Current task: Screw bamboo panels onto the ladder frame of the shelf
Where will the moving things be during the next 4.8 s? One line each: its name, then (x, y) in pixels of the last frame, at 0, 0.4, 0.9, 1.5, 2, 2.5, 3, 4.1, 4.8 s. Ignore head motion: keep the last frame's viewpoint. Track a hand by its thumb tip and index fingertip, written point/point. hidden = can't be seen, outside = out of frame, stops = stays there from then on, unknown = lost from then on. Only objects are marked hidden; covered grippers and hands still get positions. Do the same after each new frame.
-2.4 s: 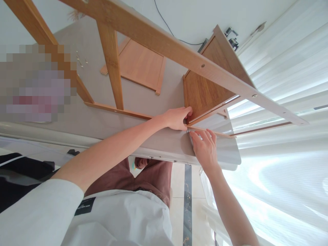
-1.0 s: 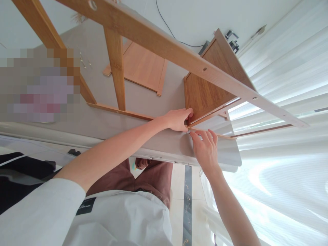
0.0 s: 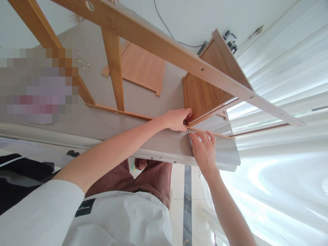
right hand: (198, 139)/(190, 135) (199, 139)/(190, 135) (194, 136)/(190, 135) (197, 138)/(190, 136) (197, 138)/(190, 135) (195, 136)/(190, 135) (193, 136)/(190, 135) (199, 138)/(190, 134) (193, 136)/(189, 136)

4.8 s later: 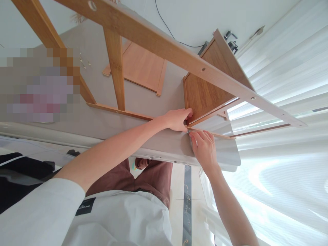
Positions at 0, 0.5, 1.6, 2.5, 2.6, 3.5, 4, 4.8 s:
right hand: (193, 136)/(189, 136) (194, 137)/(189, 136) (199, 139)/(190, 135) (194, 136)/(190, 137) (194, 136)/(190, 137) (197, 139)/(190, 136) (198, 138)/(190, 135) (200, 138)/(191, 134)

